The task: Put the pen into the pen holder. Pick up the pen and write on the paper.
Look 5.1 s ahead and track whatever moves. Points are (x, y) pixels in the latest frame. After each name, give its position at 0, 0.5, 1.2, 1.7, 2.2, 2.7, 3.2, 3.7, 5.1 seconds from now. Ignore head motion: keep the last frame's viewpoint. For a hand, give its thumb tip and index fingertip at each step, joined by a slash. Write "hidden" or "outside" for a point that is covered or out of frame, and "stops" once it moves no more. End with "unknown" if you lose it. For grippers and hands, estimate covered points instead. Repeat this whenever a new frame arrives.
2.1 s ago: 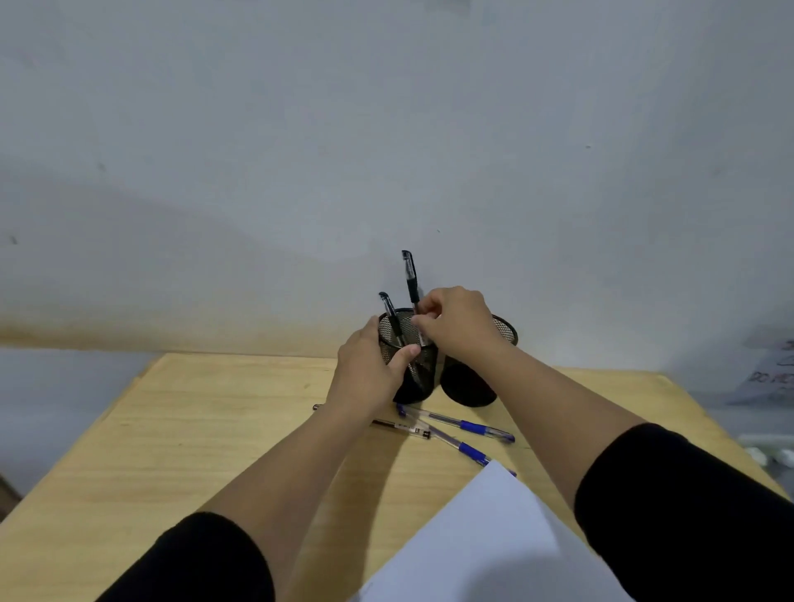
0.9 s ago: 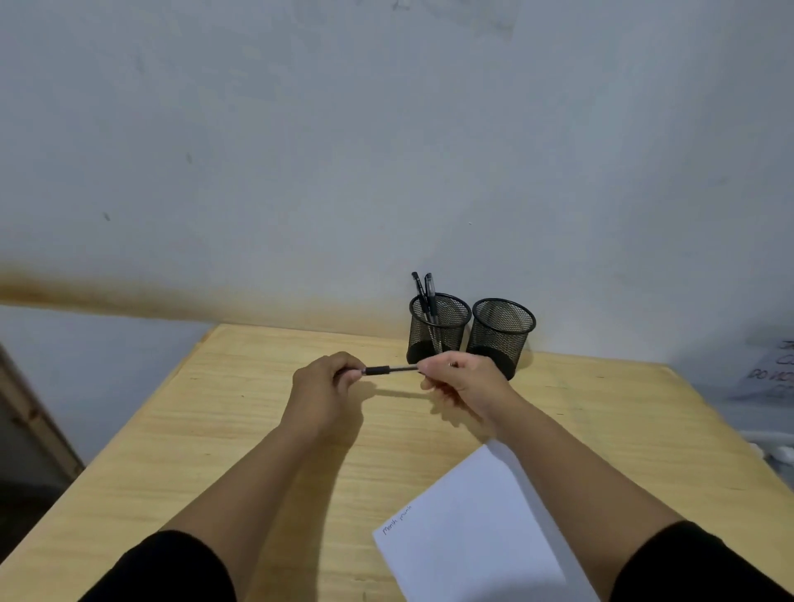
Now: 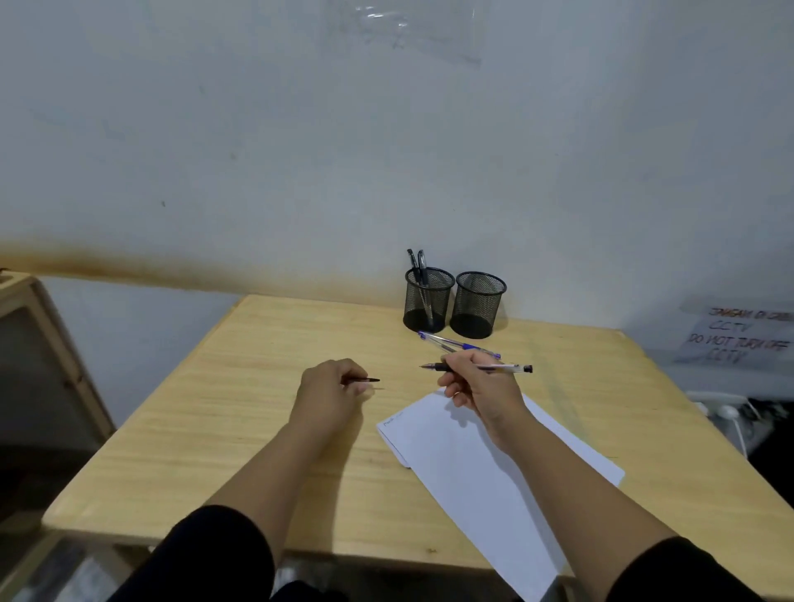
black gel pen: (478, 367) (481, 398) (453, 374) (451, 375) (452, 374) (455, 375) (465, 371) (474, 365) (445, 358)
black pen cap: (361, 380) (368, 390) (368, 390) (368, 390) (368, 390) (368, 390) (368, 390) (395, 377) (405, 335)
left hand: (361, 382)/(367, 376) (391, 401)/(393, 393) (402, 424)/(398, 404) (401, 424)/(397, 405) (401, 425)/(398, 406) (402, 423)/(398, 404) (397, 419)/(398, 403) (386, 379)/(394, 375) (393, 325)/(409, 326)
right hand: (447, 357)/(440, 365) (439, 395)/(435, 395) (421, 389)/(418, 395) (418, 394)/(415, 397) (420, 393)/(418, 397) (421, 390)/(419, 394) (432, 385)/(427, 391) (444, 368)/(444, 370) (452, 351)/(437, 352)

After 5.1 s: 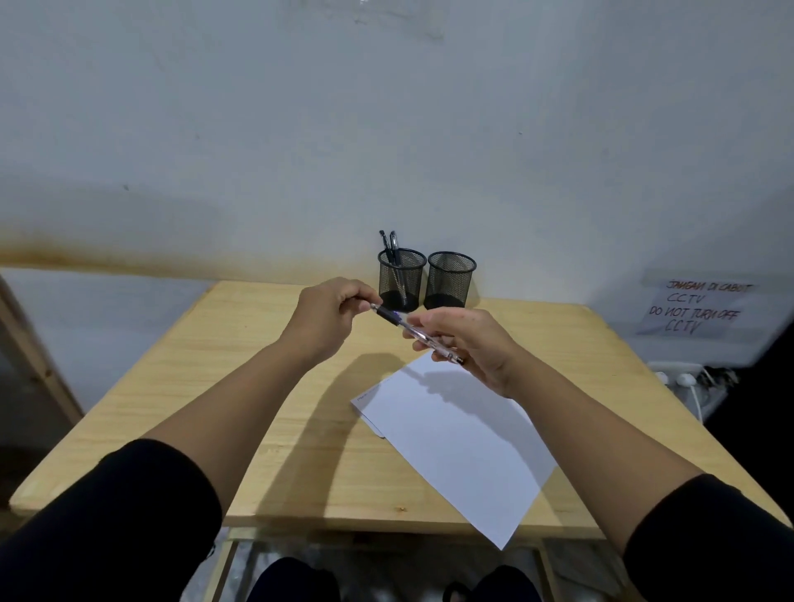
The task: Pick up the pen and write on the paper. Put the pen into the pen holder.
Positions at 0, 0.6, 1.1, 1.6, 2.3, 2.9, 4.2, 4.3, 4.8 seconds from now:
black gel pen: (413, 330) (431, 232) (416, 230) (399, 271) (399, 271) (399, 271) hidden hidden hidden
blue gel pen: (423, 327) (423, 327) (423, 327) (423, 327) (430, 329) (437, 303) (448, 307) (448, 308) (452, 313)
black pen cap: (370, 304) (428, 197) (420, 203) hidden hidden hidden hidden hidden hidden
blue pen cap: hidden hidden hidden hidden hidden (464, 295) (393, 306) (393, 307) (398, 313)
left hand: (361, 299)/(378, 300) (395, 255)/(381, 240) (404, 265)/(388, 256) (402, 271)/(387, 257) (419, 320)/(421, 317) (416, 308)/(419, 309) (392, 306)/(404, 305) (393, 306)/(406, 305) (399, 314)/(411, 312)
right hand: (417, 321)/(404, 323) (428, 231)/(429, 221) (418, 228)/(417, 209) (431, 257)/(425, 254) (440, 333)/(440, 333) (447, 299)/(454, 292) (429, 300)/(432, 308) (428, 301)/(429, 308) (429, 307)/(431, 314)

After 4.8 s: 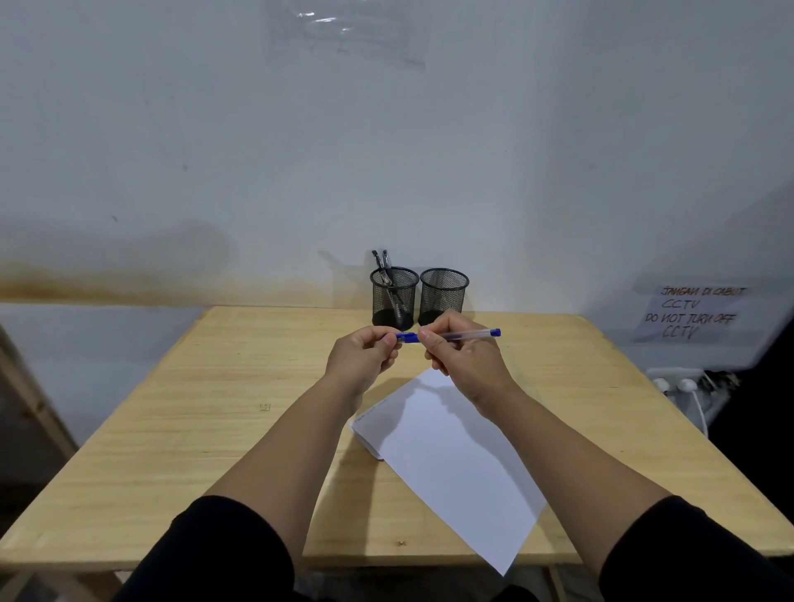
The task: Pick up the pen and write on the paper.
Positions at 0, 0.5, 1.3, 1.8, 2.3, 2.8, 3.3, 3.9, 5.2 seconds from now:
blue gel pen: (444, 335) (499, 317) (458, 365) (440, 357) (426, 361) (426, 362) (428, 361) (429, 360) (431, 347)
blue pen cap: (390, 338) (314, 340) (345, 380) (342, 385) (342, 385) (342, 385) (342, 385) (342, 385) (374, 369)
left hand: (392, 337)/(403, 335) (313, 349)/(323, 347) (338, 372)/(338, 362) (373, 407)/(382, 399) (374, 406)/(383, 397) (375, 405)/(384, 398) (375, 406)/(384, 398) (376, 405)/(383, 399) (382, 369)/(386, 364)
right hand: (421, 331)/(423, 339) (469, 313)/(476, 322) (436, 364)/(423, 357) (413, 372)/(407, 375) (401, 375)/(399, 386) (401, 376)/(399, 384) (403, 376)/(401, 383) (405, 374)/(404, 382) (407, 353)/(412, 354)

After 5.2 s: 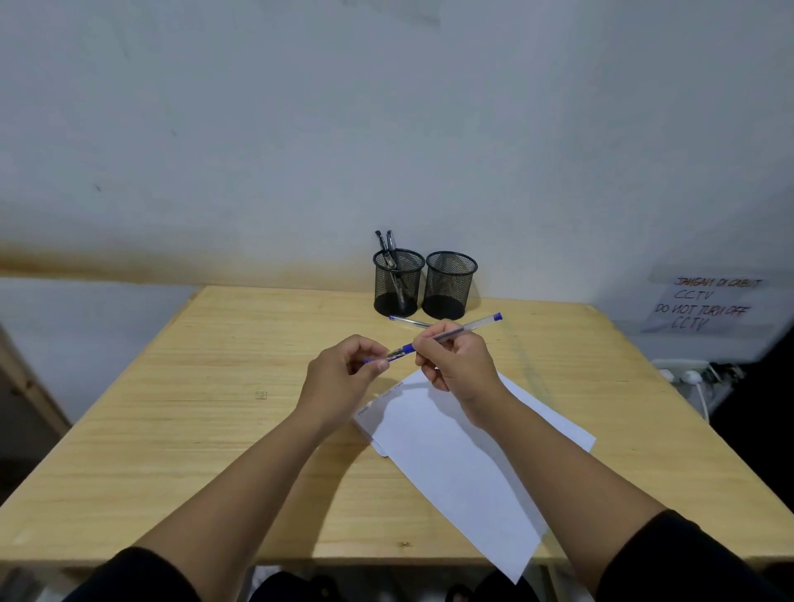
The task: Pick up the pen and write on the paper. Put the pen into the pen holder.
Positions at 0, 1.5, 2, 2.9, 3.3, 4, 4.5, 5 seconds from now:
blue gel pen: (440, 338) (509, 266) (494, 242) (459, 275) stops
blue gel pen: (424, 325) (424, 325) (424, 325) (433, 326) (439, 315) (416, 300) (427, 294) (452, 311)
blue pen cap: (378, 360) (535, 229) (523, 218) (479, 258) stops
blue pen cap: (464, 334) (464, 334) (464, 334) (464, 333) (466, 310) (422, 311) (372, 312) (393, 326)
left hand: (387, 360)/(391, 355) (473, 273)/(450, 254) (463, 273)/(430, 254) (431, 325)/(437, 318) (432, 312)/(435, 313) (409, 277)/(417, 276) (375, 306)/(385, 306) (393, 320)/(404, 323)
right hand: (414, 343)/(420, 345) (508, 259)/(513, 255) (501, 235)/(522, 207) (459, 331)/(463, 327) (461, 310)/(463, 307) (404, 304)/(415, 322) (413, 291)/(410, 294) (417, 313)/(419, 322)

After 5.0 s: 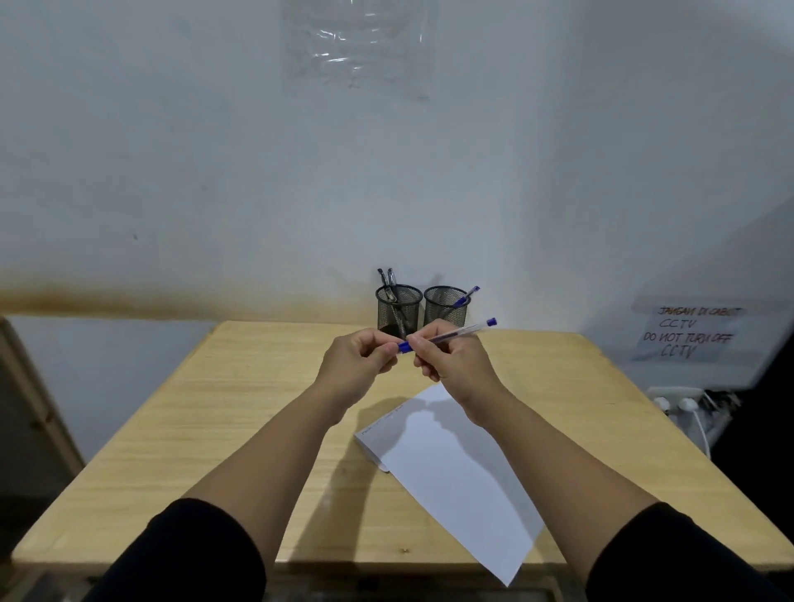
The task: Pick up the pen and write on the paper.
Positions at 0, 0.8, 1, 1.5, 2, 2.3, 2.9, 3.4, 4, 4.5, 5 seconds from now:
blue gel pen: (442, 336) (467, 376) (465, 381) (465, 376) (438, 369) (436, 370) (439, 370) (440, 369) (454, 367) (458, 372) (435, 365)
blue pen cap: (391, 350) (356, 403) (352, 407) (345, 408) (345, 408) (345, 408) (345, 408) (345, 408) (345, 408) (346, 407) (381, 382)
left hand: (391, 346)/(400, 348) (355, 400)/(360, 400) (350, 397)/(351, 394) (404, 418)/(399, 406) (404, 415)/(394, 402) (405, 415)/(395, 402) (404, 414)/(395, 402) (397, 415)/(394, 407) (394, 416)/(395, 408) (342, 404)/(345, 400) (381, 385)/(386, 377)
right hand: (411, 338)/(413, 345) (438, 375)/(431, 378) (431, 388)/(430, 387) (429, 387)/(427, 387) (415, 386)/(416, 394) (413, 392)/(413, 396) (415, 390)/(416, 395) (415, 388)/(416, 394) (426, 381)/(425, 384) (433, 371)/(428, 378) (415, 368)/(412, 370)

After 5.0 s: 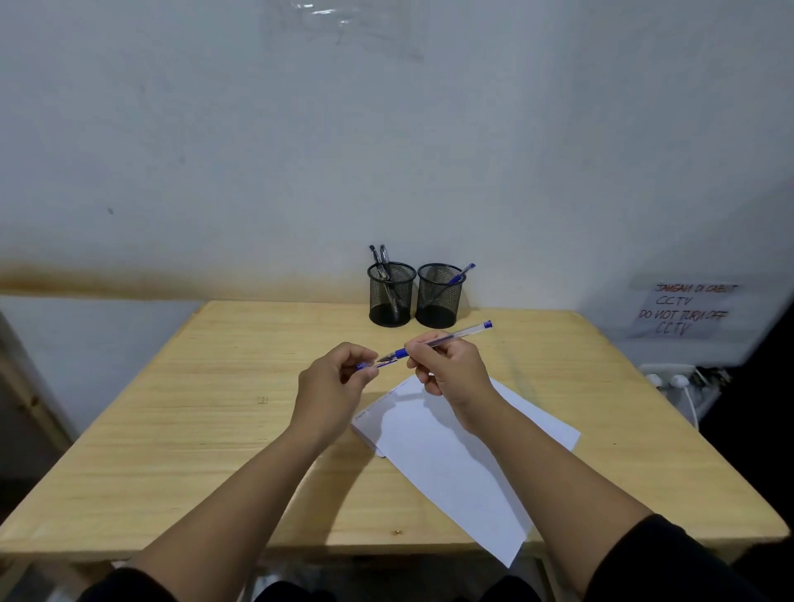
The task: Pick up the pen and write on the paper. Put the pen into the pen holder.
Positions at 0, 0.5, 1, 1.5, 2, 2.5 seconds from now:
blue gel pen: (431, 344) (448, 333) (431, 351) (457, 326) (508, 257) (486, 259)
blue pen cap: (373, 362) (389, 360) (374, 359) (422, 292) (534, 228) (512, 240)
left hand: (374, 365)/(379, 357) (398, 356)/(402, 354) (381, 357)/(388, 355) (425, 295)/(430, 276) (454, 288)/(424, 276) (455, 284)/(419, 270)
right hand: (409, 347)/(406, 350) (417, 340)/(420, 347) (424, 350)/(414, 347) (443, 321)/(439, 313) (512, 250)/(543, 207) (493, 251)/(514, 229)

